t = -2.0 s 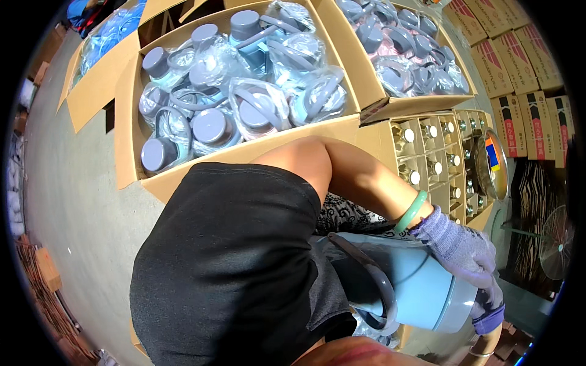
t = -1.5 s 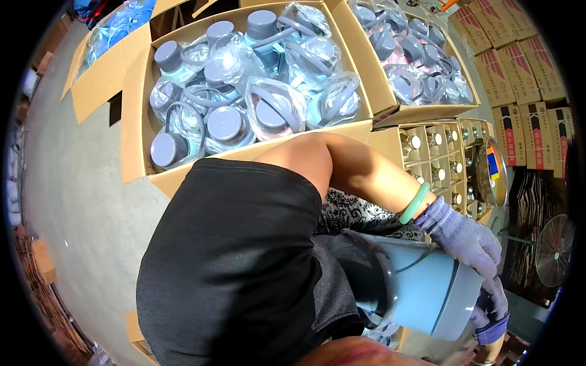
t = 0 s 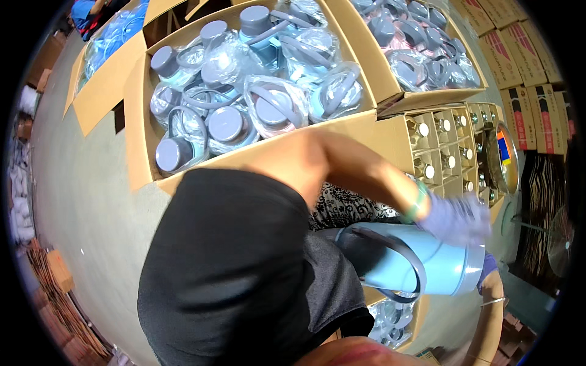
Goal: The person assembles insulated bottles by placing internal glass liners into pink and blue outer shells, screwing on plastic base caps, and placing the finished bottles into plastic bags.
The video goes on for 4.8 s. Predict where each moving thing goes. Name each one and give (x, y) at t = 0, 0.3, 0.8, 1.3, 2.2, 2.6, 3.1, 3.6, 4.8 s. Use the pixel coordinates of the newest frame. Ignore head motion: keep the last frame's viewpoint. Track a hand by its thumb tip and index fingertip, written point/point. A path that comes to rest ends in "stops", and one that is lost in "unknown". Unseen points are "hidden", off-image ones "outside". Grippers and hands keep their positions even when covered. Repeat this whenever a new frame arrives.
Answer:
blue thermos with grey lid and handle: (407, 261) (407, 259) (403, 234) (403, 234) (402, 220) (407, 212) (440, 209) (470, 225) (407, 229)
clear plastic bag: (231, 62) (226, 62) (454, 131) (445, 167) (447, 214) (433, 228) (446, 247) (463, 274) (400, 213)
left hand: (472, 232)/(477, 220) (230, 54)/(216, 50) (463, 110)/(477, 105) (474, 190)/(477, 191) (350, 234)/(370, 229) (348, 269)/(367, 272) (539, 208)/(524, 207) (559, 225)/(549, 228) (413, 85)/(417, 70)
right hand: (468, 262)/(467, 256) (468, 261)/(467, 253) (495, 179)/(493, 161) (453, 193)/(456, 184) (378, 271)/(383, 261) (375, 266)/(381, 260) (424, 265)/(420, 260) (483, 353)/(498, 328) (449, 290)/(469, 288)

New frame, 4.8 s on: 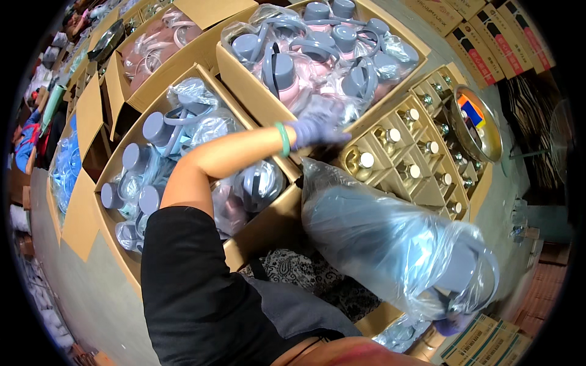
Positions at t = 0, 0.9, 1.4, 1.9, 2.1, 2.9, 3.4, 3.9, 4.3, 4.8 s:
blue thermos with grey lid and handle: (398, 252) (388, 233) (404, 85) (318, 52) (281, 47) (315, 46) (304, 32) (288, 70) (281, 87) hidden
clear plastic bag: (385, 242) (380, 225) (389, 84) (314, 63) (278, 56) (314, 53) (302, 39) (287, 80) (281, 97) hidden
pink thermos shell with grey handle: (286, 90) (287, 73) (143, 73) (130, 142) (127, 144) (134, 146) (143, 139) (144, 138) (157, 123) (269, 198)
grey cup lid: (279, 70) (259, 29) (47, 100) (54, 185) (52, 186) (54, 191) (58, 181) (56, 181) (42, 155) (154, 226)
clear plastic bag: (279, 87) (289, 79) (188, 64) (168, 122) (165, 126) (171, 123) (180, 116) (181, 117) (186, 118) (298, 204)
left hand: (343, 125)/(343, 100) (312, 53)/(316, 49) (107, 43)/(135, 19) (84, 156)/(95, 131) (86, 143)/(100, 116) (87, 158)/(98, 130) (93, 154)/(107, 123) (97, 151)/(112, 124) (112, 138)/(132, 120) (243, 146)/(291, 132)
right hand: (453, 301)/(472, 294) (445, 277)/(458, 273) (529, 102)/(523, 85) (327, 8)/outside (303, 17)/(318, 5) (375, 17)/(369, 15) (370, 4)/outside (310, 64)/(320, 66) (239, 142)/(247, 79) (349, 191)/(352, 179)

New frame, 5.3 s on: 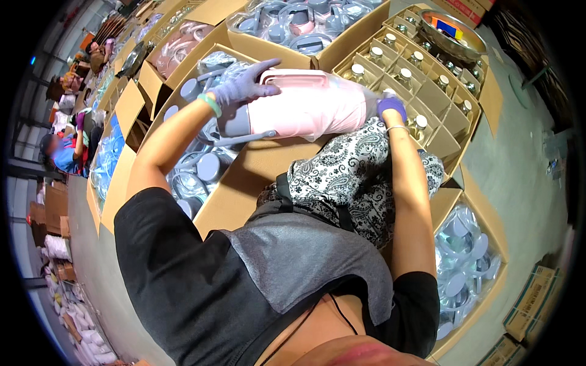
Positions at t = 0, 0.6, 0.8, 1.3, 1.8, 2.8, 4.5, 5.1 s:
pink thermos shell with grey handle: (302, 105) (344, 61) (397, 45) (419, 58) (376, 85) (386, 71) (412, 126) (412, 117)
grey cup lid: (234, 121) (262, 121) (347, 108) (387, 133) (369, 188) (421, 155) hidden hidden
clear plastic bag: (348, 105) (422, 96) (422, 96) (422, 96) (422, 96) (422, 96) (422, 96) (437, 96)
left hand: (273, 92)/(274, 64) (283, 35)/(283, 27) (350, 19)/(344, 4) (390, 42)/(384, 24) (340, 94)/(355, 98) (364, 129)/(369, 113) (372, 168)/(413, 140) (386, 70)/(390, 63)
right hand: (377, 97)/(381, 97) (447, 75)/(466, 66) (438, 93)/(474, 77) (448, 133)/(462, 114) (427, 168)/(443, 149) (394, 165)/(432, 160) (438, 88)/(438, 102) (445, 117)/(467, 113)

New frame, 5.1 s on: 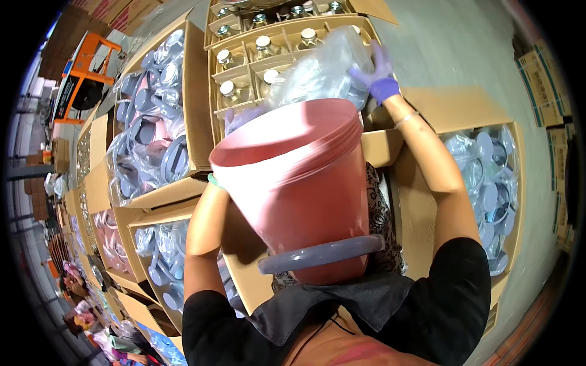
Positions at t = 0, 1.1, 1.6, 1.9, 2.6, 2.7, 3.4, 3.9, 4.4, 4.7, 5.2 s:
pink thermos shell with grey handle: (307, 192) (307, 192) (307, 192) (307, 192) (307, 192) (307, 192) (307, 192) (307, 192) (334, 211) (329, 208) (332, 204)
clear plastic bag: (320, 73) (245, 68) (362, 11) hidden hidden hidden hidden hidden hidden hidden hidden
silvered glass liner: hidden hidden (257, 95) (257, 95) (285, 83) (282, 83) outside (285, 55) (297, 89) (303, 110) (312, 141)
small crumpled clear plastic wrapper: hidden hidden (189, 115) (264, 212) (261, 188) stops
left hand: (247, 118)/(244, 102) (215, 12)/outside (235, 81)/(238, 62) (270, 198)/(276, 177) (290, 79)/(278, 70) (284, 75)/(272, 66) (312, 22)/outside (197, 72)/(236, 47) (264, 105)/(256, 87) (252, 119)/(245, 105) (272, 113)/(259, 96)
right hand: (348, 78)/(363, 47) outside (426, 24)/(421, 8) (408, 130)/(403, 118) (352, 101)/(346, 91) (365, 114)/(358, 104) (374, 9)/(340, 10) (363, 84)/(338, 78) (365, 146)/(324, 115) (344, 150)/(306, 127) (350, 121)/(315, 118)

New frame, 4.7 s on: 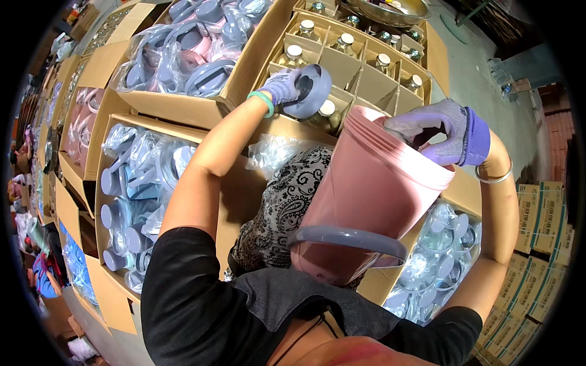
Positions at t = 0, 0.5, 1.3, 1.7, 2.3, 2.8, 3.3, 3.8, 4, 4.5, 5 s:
pink thermos shell with grey handle: (366, 197) (368, 195) (367, 201) (367, 201) (367, 201) (367, 201) (367, 201) (367, 201) (367, 201) (367, 201) (371, 211)
grey round base cap: (307, 91) (318, 96) (404, 17) (434, 28) (432, 102) (415, 130) (409, 126) (407, 124) (405, 127) (411, 135) (419, 143)
silvered glass liner: (409, 113) (398, 137) hidden hidden (409, 147) hidden hidden hidden hidden hidden hidden
left hand: (298, 91)/(298, 75) (322, 97)/(320, 77) (409, 33)/outside (431, 58)/outside (344, 33)/(363, 27) (383, 96)/(394, 75) (380, 91)/(392, 80) (382, 100)/(392, 85) (371, 82)/(388, 85) (384, 65)/(395, 91) (428, 126)/(441, 115)
right hand: (415, 158)/(391, 125) (426, 142)/(398, 124) (440, 56)/(428, 33) (465, 78)/(455, 52) (484, 136)/(467, 105) (474, 164)/(453, 136) (465, 156)/(445, 126) (466, 149)/(441, 115) (464, 161)/(438, 123) (473, 149)/(444, 128) (438, 129)/(421, 116)

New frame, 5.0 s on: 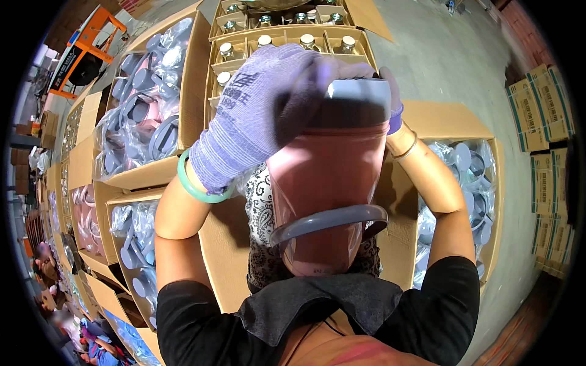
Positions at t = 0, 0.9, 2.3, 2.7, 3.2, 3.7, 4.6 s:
pink thermos shell with grey handle: (325, 192) (319, 187) (318, 197) (329, 201) (320, 211) (300, 200) (316, 204)
grey round base cap: (339, 102) (321, 97) (318, 111) (333, 109) (317, 124) (285, 113) (307, 114)
left hand: (310, 87)/(322, 66) (243, 63)/(286, 64) (292, 143)/(282, 81) (319, 159)/(302, 63) (313, 160)/(295, 95) (202, 95)/(254, 75) (305, 168)/(287, 77)
right hand: (355, 77)/(332, 75) (378, 76)/(343, 69) (391, 92)/(335, 80) (377, 124)/(341, 72) (344, 165)/(330, 91) (330, 107)/(313, 71) (333, 174)/(318, 78)

